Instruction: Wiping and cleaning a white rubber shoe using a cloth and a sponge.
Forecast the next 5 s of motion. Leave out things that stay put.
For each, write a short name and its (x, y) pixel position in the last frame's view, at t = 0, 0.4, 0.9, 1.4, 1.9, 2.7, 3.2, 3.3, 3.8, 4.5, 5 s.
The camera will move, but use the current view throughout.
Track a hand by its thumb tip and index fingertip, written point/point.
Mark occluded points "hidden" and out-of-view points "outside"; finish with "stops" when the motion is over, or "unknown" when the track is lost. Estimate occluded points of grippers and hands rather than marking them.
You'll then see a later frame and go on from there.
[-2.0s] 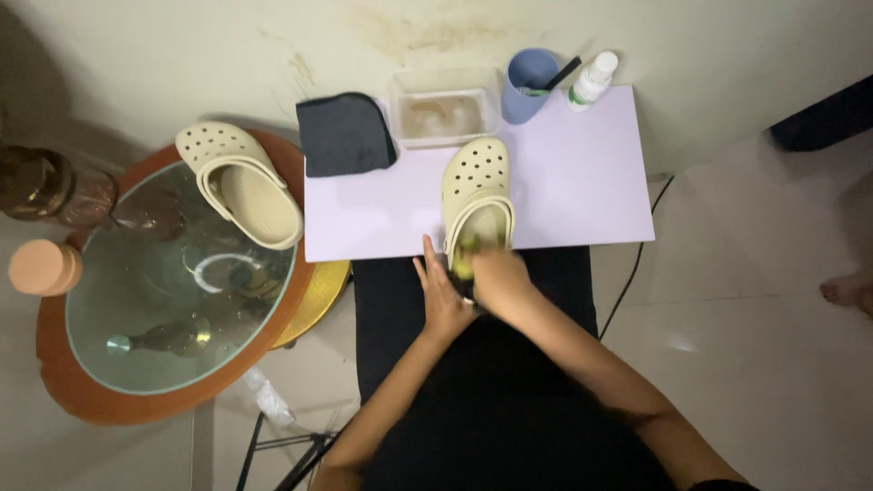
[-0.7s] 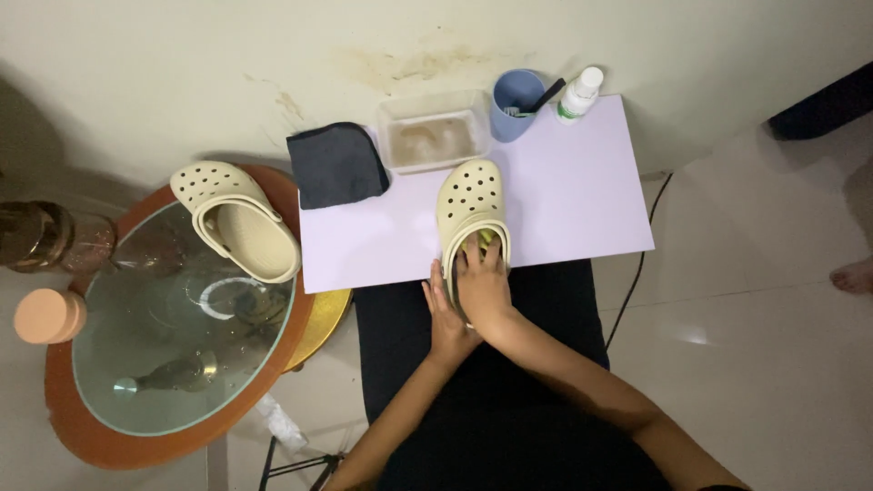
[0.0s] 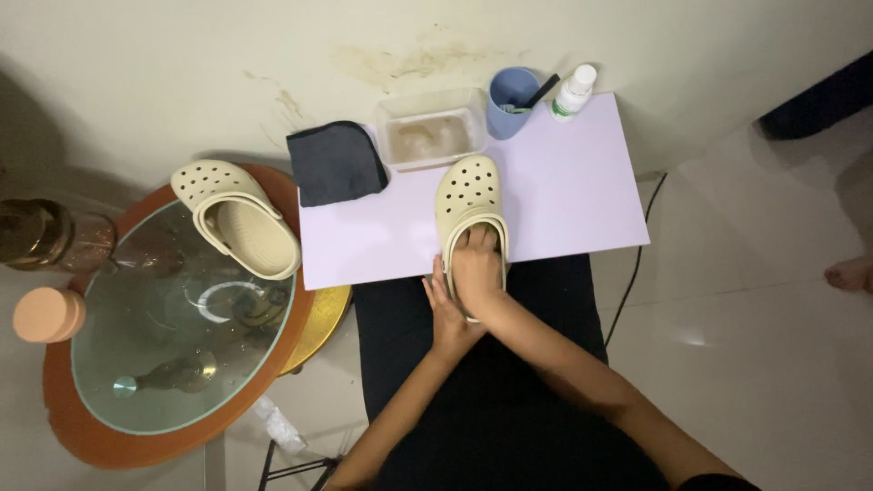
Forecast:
yellow and gray cloth: (477, 230) (484, 231) (482, 236) (481, 231) (481, 251) (482, 234) (482, 253) (480, 247) (480, 235) (479, 256) (478, 271)
right hand: (465, 241)/(467, 234) (476, 240)/(476, 243) (471, 273)/(466, 243) (466, 250)/(468, 246) (479, 283)/(474, 267) (469, 252)/(465, 237) (463, 296)/(461, 276) (465, 282)/(463, 268) (470, 252)/(467, 247) (458, 245)/(457, 242) (477, 309)/(476, 311)

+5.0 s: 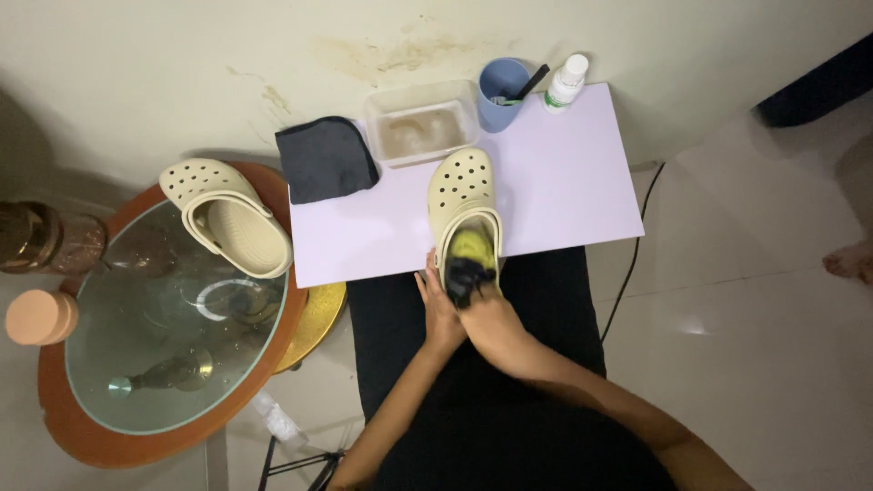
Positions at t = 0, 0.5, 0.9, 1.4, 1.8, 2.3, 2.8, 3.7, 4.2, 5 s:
yellow and gray cloth: (468, 265) (470, 227) (474, 224) (475, 263) (488, 275) (475, 241) (469, 251) (460, 249) (459, 270) (465, 269)
right hand: (467, 303)/(466, 305) (450, 240)/(451, 247) (450, 234)/(453, 243) (480, 312)/(472, 308) (506, 276)/(484, 266) (470, 276)/(463, 247) (460, 281)/(451, 272) (461, 243)/(458, 223) (458, 266)/(459, 261) (454, 297)/(466, 266)

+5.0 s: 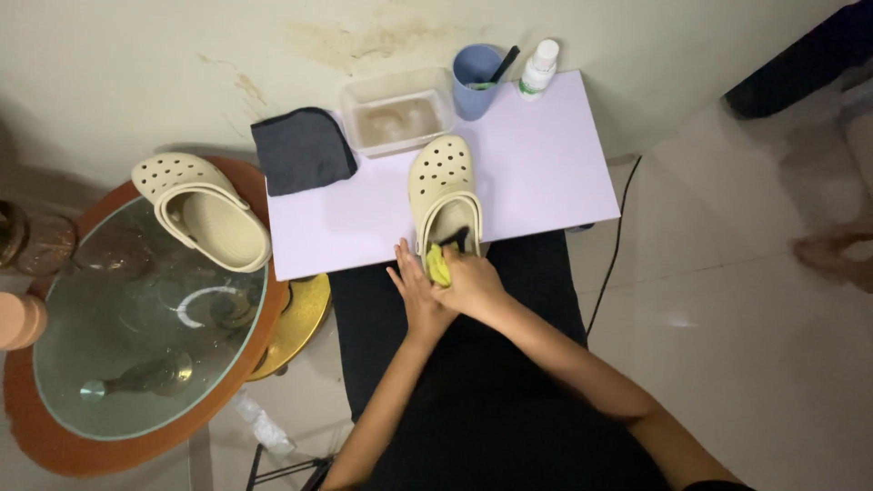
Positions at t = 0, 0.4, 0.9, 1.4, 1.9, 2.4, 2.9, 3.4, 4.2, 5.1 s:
yellow and gray cloth: (443, 259) (444, 246) (440, 231) (446, 233) (448, 226) (441, 248) (439, 229) (454, 222) (451, 230) (453, 247)
left hand: (472, 292)/(407, 254) (470, 291)/(410, 254) (473, 295)/(407, 255) (448, 276)/(413, 244) (467, 285)/(406, 250) (481, 298)/(406, 251) (478, 301)/(409, 249) (459, 282)/(434, 248) (470, 294)/(411, 249) (463, 291)/(416, 248)
right hand: (433, 287)/(445, 257) (444, 265)/(445, 249) (438, 248)/(436, 228) (450, 272)/(448, 235) (415, 243)/(440, 215) (449, 241)/(453, 238) (441, 240)/(461, 200) (435, 270)/(432, 236) (443, 290)/(440, 252) (452, 300)/(442, 296)

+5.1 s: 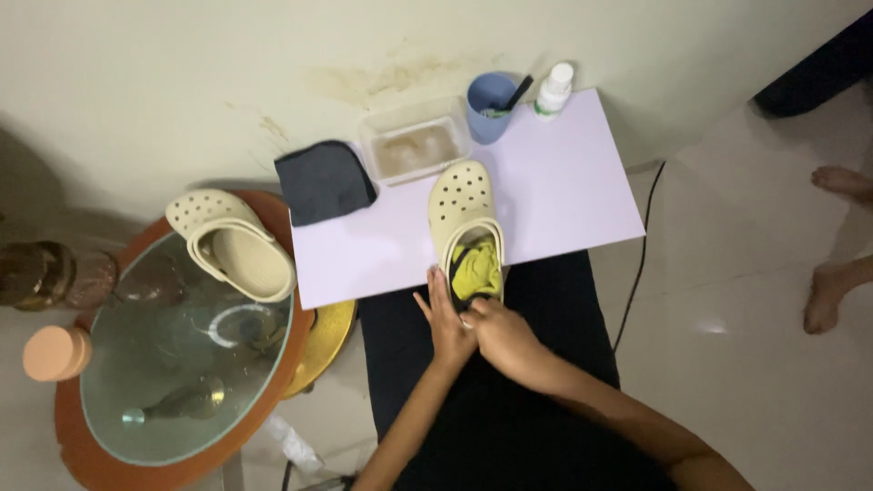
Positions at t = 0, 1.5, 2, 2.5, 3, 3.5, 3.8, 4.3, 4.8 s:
cream rubber clog: (465, 232) (471, 233) (466, 240) (467, 237) (465, 244) (468, 246) (473, 248) (480, 239) (475, 246)
yellow and gray cloth: (475, 273) (461, 298) (496, 291) (465, 300) (544, 267) (536, 276) (544, 269) (509, 295) (486, 324)
left hand: (486, 314)/(438, 274) (484, 313)/(433, 273) (491, 322)/(425, 282) (478, 309)/(426, 285) (477, 326)/(466, 321) (486, 327)/(480, 330) (494, 329)/(487, 325) (527, 351)/(470, 273) (464, 340)/(462, 321)
right hand: (475, 326)/(465, 321) (475, 330)/(454, 293) (491, 292)/(492, 257) (454, 322)/(455, 281) (549, 266)/(549, 245) (538, 274)/(544, 245) (547, 268)/(552, 243) (518, 305)/(523, 270) (508, 326)/(508, 304)

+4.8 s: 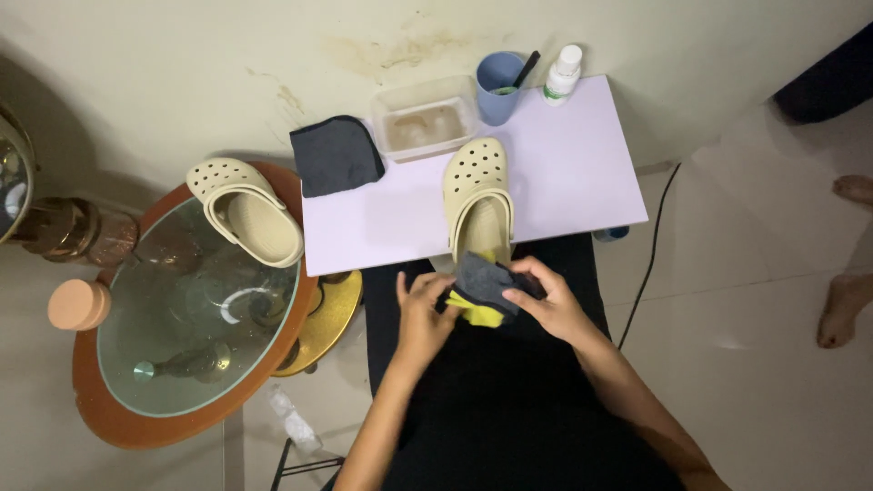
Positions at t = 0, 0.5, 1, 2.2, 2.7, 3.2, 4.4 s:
yellow and gray cloth: (484, 291) (473, 283) (433, 312) (475, 242) (470, 247) (454, 273) (554, 236)
left hand: (462, 305)/(460, 286) (385, 291)/(394, 284) (283, 294)/(288, 298) (467, 251)/(434, 226) (460, 256)/(428, 215) (438, 279)/(423, 248) (506, 318)/(442, 243)
right hand: (505, 294)/(506, 273) (570, 273)/(570, 263) (599, 307)/(599, 304) (516, 243)/(525, 231) (476, 255)/(474, 245) (488, 292)/(474, 262) (538, 244)/(583, 213)

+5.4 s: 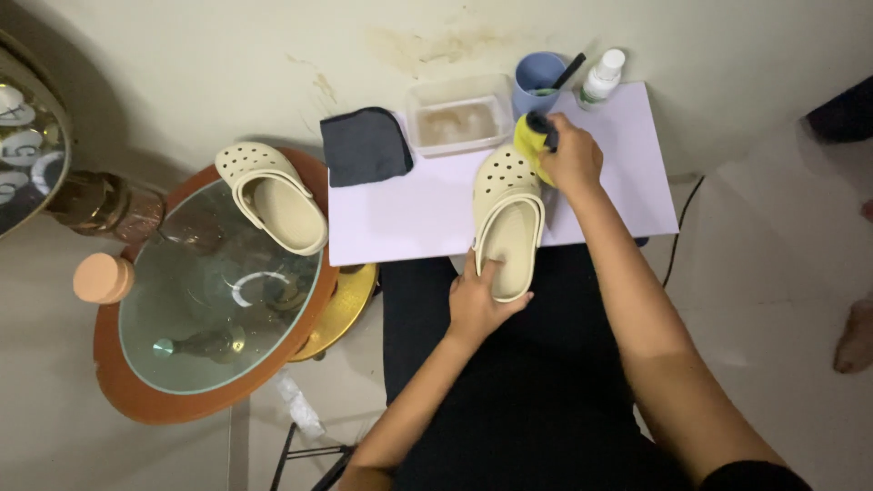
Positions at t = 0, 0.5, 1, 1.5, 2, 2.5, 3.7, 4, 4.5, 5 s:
cream rubber clog: (509, 222) (508, 205) (508, 209) (507, 206) (509, 206) (509, 210) (509, 213) (510, 216) (525, 221) (530, 212)
yellow and gray cloth: (535, 140) (501, 245) (502, 244) (512, 208) (504, 254) (503, 250) (504, 261) (512, 278) (521, 279) (505, 249)
left hand: (531, 300)/(502, 261) (521, 293)/(491, 249) (522, 291)/(475, 242) (529, 302)/(473, 240) (520, 289)/(473, 239) (533, 306)/(473, 242) (496, 284)/(507, 284) (494, 285)/(502, 285) (481, 289)/(463, 258) (467, 265)/(458, 251)
right hand: (542, 152)/(546, 123) (515, 257)/(515, 231) (507, 273)/(514, 244) (503, 214)/(503, 209) (505, 277)/(511, 268) (503, 262)/(510, 262) (505, 276)/(506, 244) (507, 286)/(523, 282) (515, 284)/(516, 271) (509, 274)/(514, 243)

